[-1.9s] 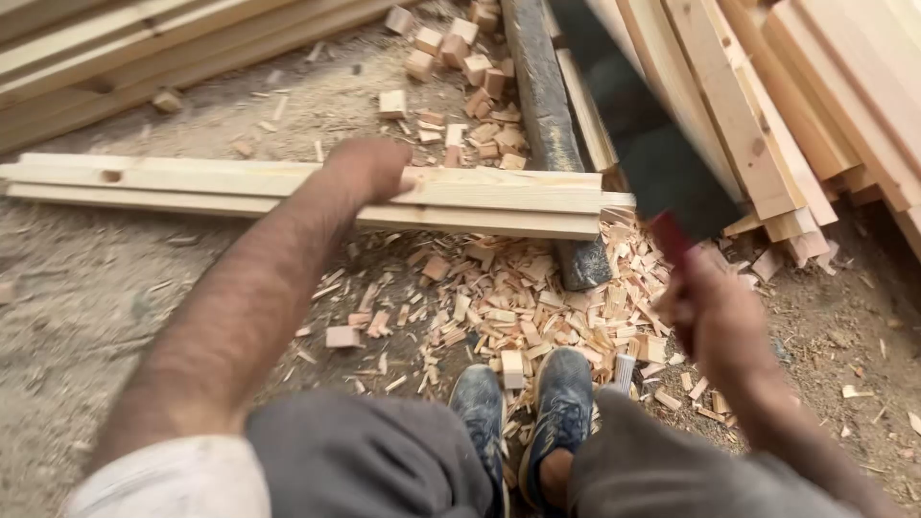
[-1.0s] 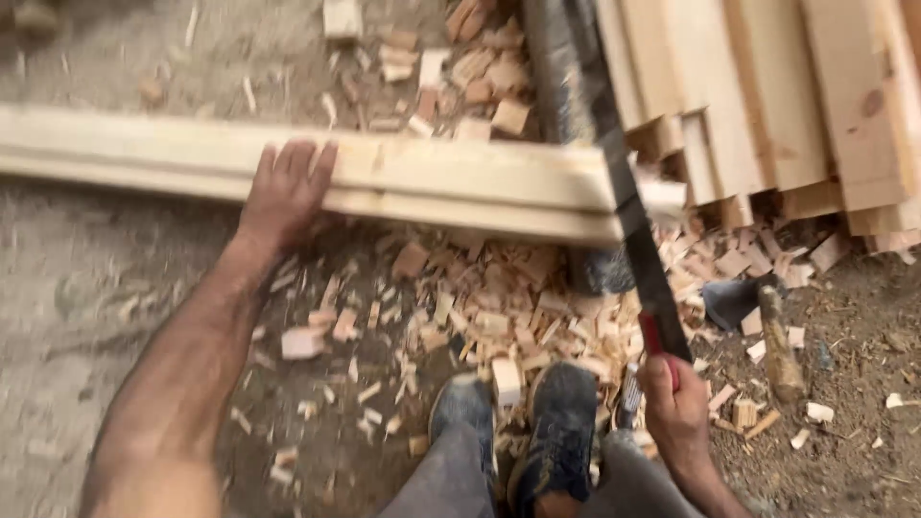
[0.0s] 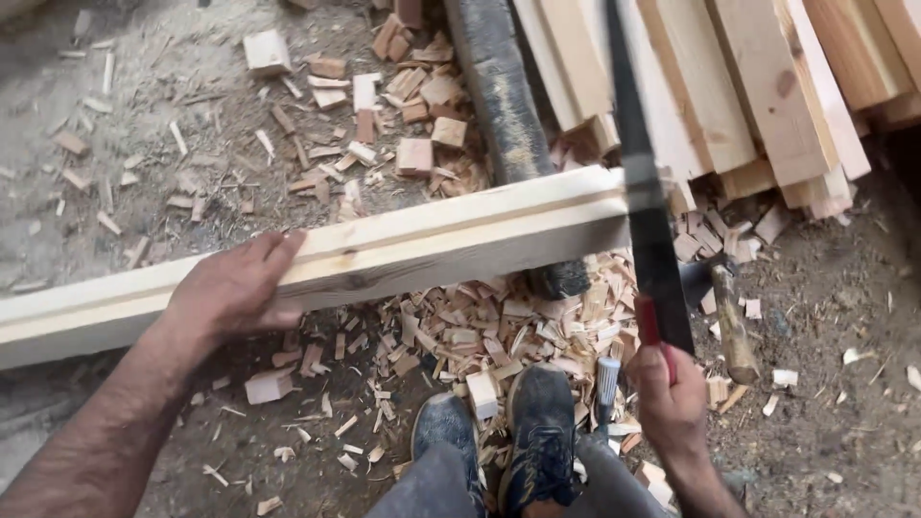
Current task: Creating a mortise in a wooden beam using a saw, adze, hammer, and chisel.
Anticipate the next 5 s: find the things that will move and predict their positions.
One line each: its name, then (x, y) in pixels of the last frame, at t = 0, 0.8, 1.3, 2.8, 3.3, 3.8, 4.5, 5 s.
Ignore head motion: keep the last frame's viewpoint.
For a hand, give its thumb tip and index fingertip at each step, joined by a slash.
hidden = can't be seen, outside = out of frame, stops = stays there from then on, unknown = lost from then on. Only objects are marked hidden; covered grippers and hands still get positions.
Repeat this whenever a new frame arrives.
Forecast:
long pale wooden beam: (324, 265) (338, 268) (315, 295) (346, 357) (339, 325) (330, 337) (294, 292) (292, 287)
hand saw with red handle: (645, 201) (738, 232) (703, 258) hidden hidden (715, 353) (655, 227) (633, 276)
left hand: (297, 319)/(298, 231) (576, 244)/(579, 164) (574, 279)/(568, 213) (577, 326)/(573, 278) (579, 341)/(572, 283) (542, 261)/(499, 274) (505, 223)/(447, 198) (509, 239)/(446, 202)
right hand: (650, 354)/(637, 377) (673, 314)/(654, 332) (674, 364)/(657, 383) unknown

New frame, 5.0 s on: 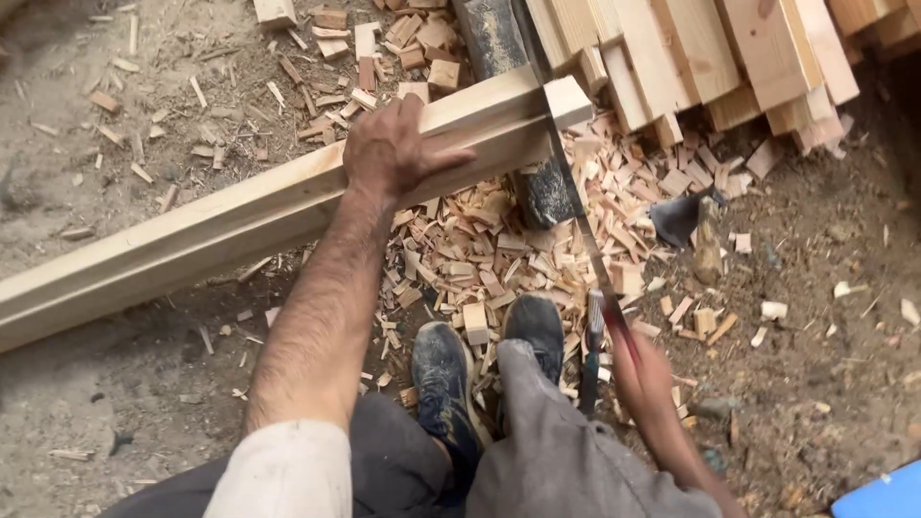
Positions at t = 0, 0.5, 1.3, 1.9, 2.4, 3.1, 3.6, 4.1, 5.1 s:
long pale wooden beam: (281, 210) (281, 250) (271, 262) (293, 256) (282, 265) (288, 261) (288, 261) (289, 245) (292, 250)
hand saw with red handle: (568, 180) (654, 298) (549, 143) (657, 363) (665, 319) stops
adze with wooden handle: (699, 233) (699, 233) (699, 233) (699, 233) (709, 233) (650, 253) (667, 214) (745, 183) (796, 201)
left hand: (472, 164)/(417, 134) (481, 192)/(428, 153) (472, 223)/(456, 169) (467, 220)/(457, 169) (472, 224)/(456, 176) (472, 232)/(452, 177) (466, 234)/(447, 183) (462, 222)/(447, 166) (458, 215)/(440, 172)
right hand: (622, 345)/(614, 349) (690, 450)/(686, 436) (593, 277)/(593, 301) (705, 508)/(709, 488) (755, 218)/(684, 228) (641, 275)/(614, 283) (660, 244)/(631, 263) (731, 229)/(683, 233) (774, 233)/(715, 232)

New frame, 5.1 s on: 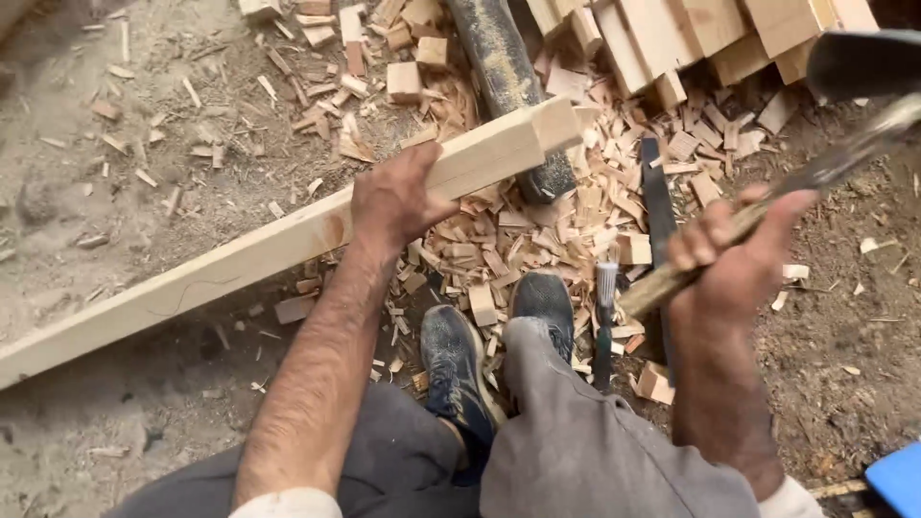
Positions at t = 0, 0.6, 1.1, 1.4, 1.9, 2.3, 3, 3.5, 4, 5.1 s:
long pale wooden beam: (288, 240) (287, 238) (283, 263) (293, 247) (301, 260) (295, 261) stops
adze with wooden handle: (806, 180) (600, 205) (638, 195) (640, 207) (613, 193) (669, 165) (727, 155) (752, 181) (665, 170) (711, 194)
left hand: (455, 194)/(434, 150) (452, 198)/(431, 150) (466, 215)/(447, 172) (476, 231)/(446, 168) (478, 240)/(429, 161) (479, 240)/(430, 165) (476, 240)/(426, 161) stops
right hand: (789, 203)/(724, 203) (628, 226)/(594, 239) (652, 224)/(614, 238) (651, 241)/(616, 256) (632, 224)/(599, 242) (646, 216)/(622, 238) (728, 206)/(673, 214) (757, 196)/(692, 216) (652, 212)/(622, 229) (712, 217)/(683, 233)

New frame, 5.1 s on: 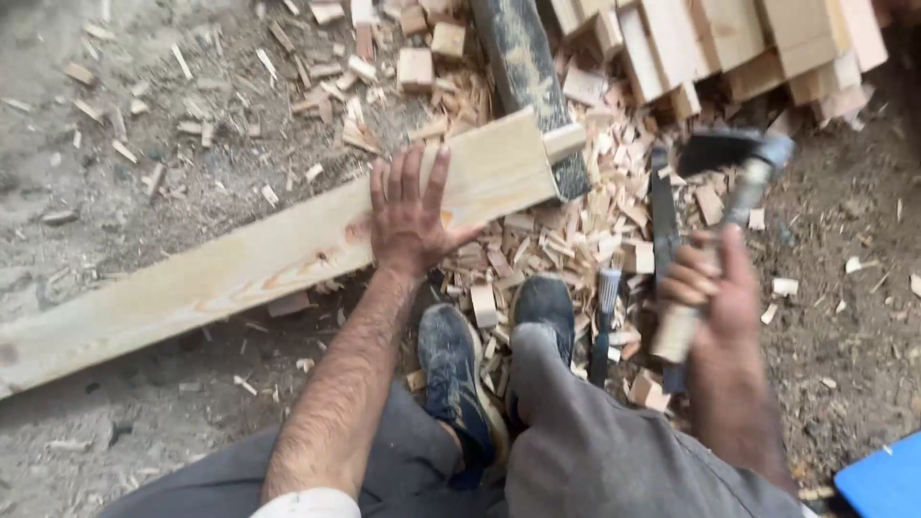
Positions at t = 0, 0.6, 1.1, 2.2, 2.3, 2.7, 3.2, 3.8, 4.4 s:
long pale wooden beam: (295, 249) (303, 246) (286, 254) (271, 254) (265, 253) (259, 255) (262, 238) (265, 289) (288, 252)
hand saw with red handle: (665, 237) (665, 237) (697, 319) (653, 209) (648, 208) (591, 123) (715, 424) (692, 290) (692, 290)
adze with wooden handle: (740, 206) (787, 265) (787, 265) (787, 265) (787, 265) (787, 265) (787, 265) (787, 265) (787, 275)
left hand: (487, 230)/(442, 149) (490, 228)/(446, 150) (482, 206)/(445, 140) (496, 174)/(444, 123) (494, 169)/(446, 117) (491, 166)/(442, 117) (492, 158)/(440, 114) (477, 215)/(434, 162) (461, 214)/(453, 156)
right hand: (736, 229)/(706, 243) (771, 299)/(745, 322) (683, 413)/(710, 400) (624, 341)/(611, 355) (624, 333)/(607, 350) (581, 247)/(579, 269) (681, 476)/(690, 441) (756, 372)/(717, 367) (784, 275)/(760, 271)

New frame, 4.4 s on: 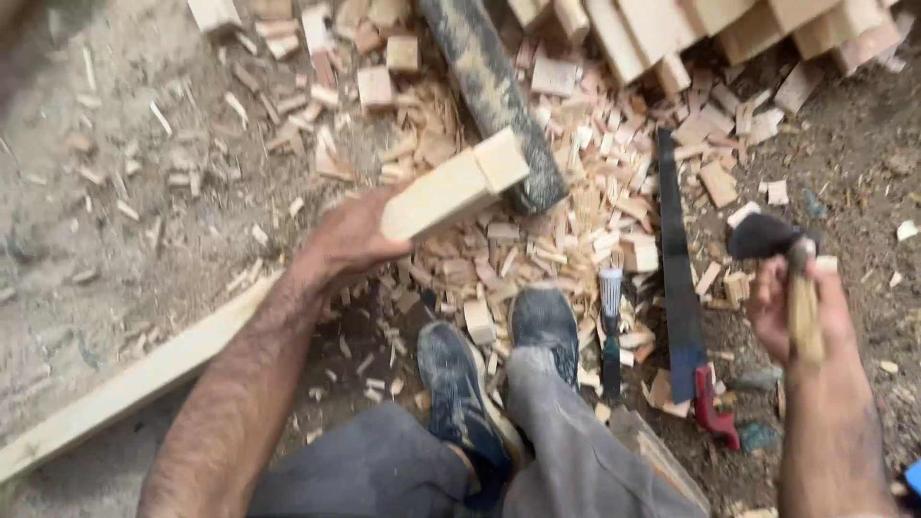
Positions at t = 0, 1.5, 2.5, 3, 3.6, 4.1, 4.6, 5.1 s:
long pale wooden beam: (252, 305) (316, 314) (310, 318) (304, 311) (302, 306) (296, 308) (290, 308) (274, 299)
adze with wooden handle: (796, 273) (863, 274) (676, 243) (684, 235) (796, 249) (829, 243) (747, 230) (750, 229)
left hand: (419, 246)/(412, 185) (493, 258)/(471, 185) (483, 254)/(467, 188) (476, 251)/(456, 181) (471, 244)/(451, 186) (464, 249)/(447, 182) (460, 243)/(439, 181) (451, 219)/(428, 166)
right hand: (816, 264)/(786, 261) (834, 253)/(767, 245) (660, 245)/(620, 264) (686, 233)/(647, 246) (775, 237)/(724, 225) (780, 237)/(721, 239) (716, 247)/(669, 248) (731, 238)/(678, 247)

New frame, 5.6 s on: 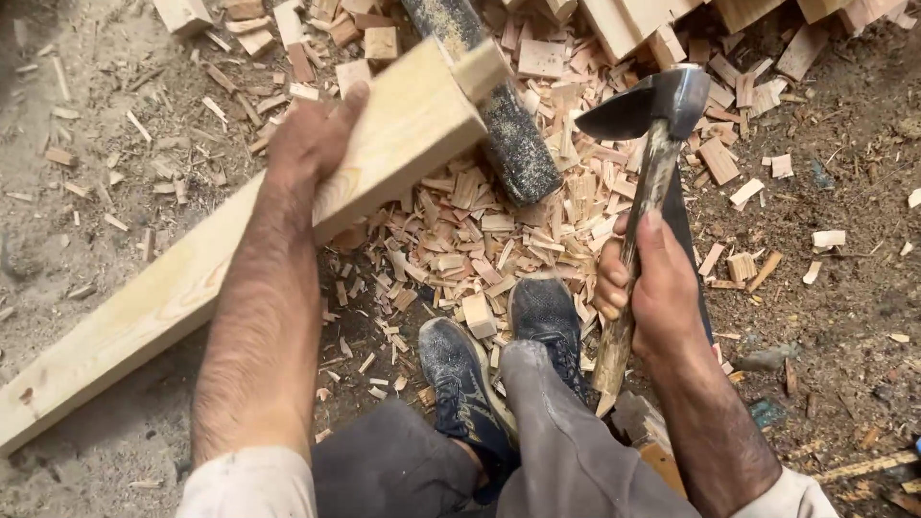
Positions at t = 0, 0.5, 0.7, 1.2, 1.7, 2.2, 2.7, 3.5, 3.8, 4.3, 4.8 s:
long pale wooden beam: (230, 248) (258, 287) (251, 277) (250, 272) (251, 271) (253, 271) (250, 271) (251, 273) (252, 275) (250, 268) (245, 265)
adze with wooden handle: (655, 180) (629, 185) (629, 176) (730, 136) (678, 132) (701, 153) (609, 144) (679, 119) (562, 158) (611, 151) (593, 117)
left hand: (358, 91)/(354, 138) (460, 241)/(393, 168) (451, 235)/(398, 147) (435, 226)/(396, 134) (437, 223)/(396, 133) (440, 228)/(401, 139) (436, 225)/(394, 138) (434, 221)/(396, 141) (431, 224)/(396, 142) (429, 225)/(395, 146) (427, 224)/(390, 141)
right hand: (656, 220)/(617, 237) (628, 233)/(596, 250) (626, 222)/(591, 240) (694, 176)/(631, 187) (635, 186)/(592, 208) (660, 181)/(620, 220) (607, 197)/(577, 226) (673, 156)/(617, 179) (582, 180)/(561, 212) (608, 194)/(585, 219) (604, 163)/(571, 200)

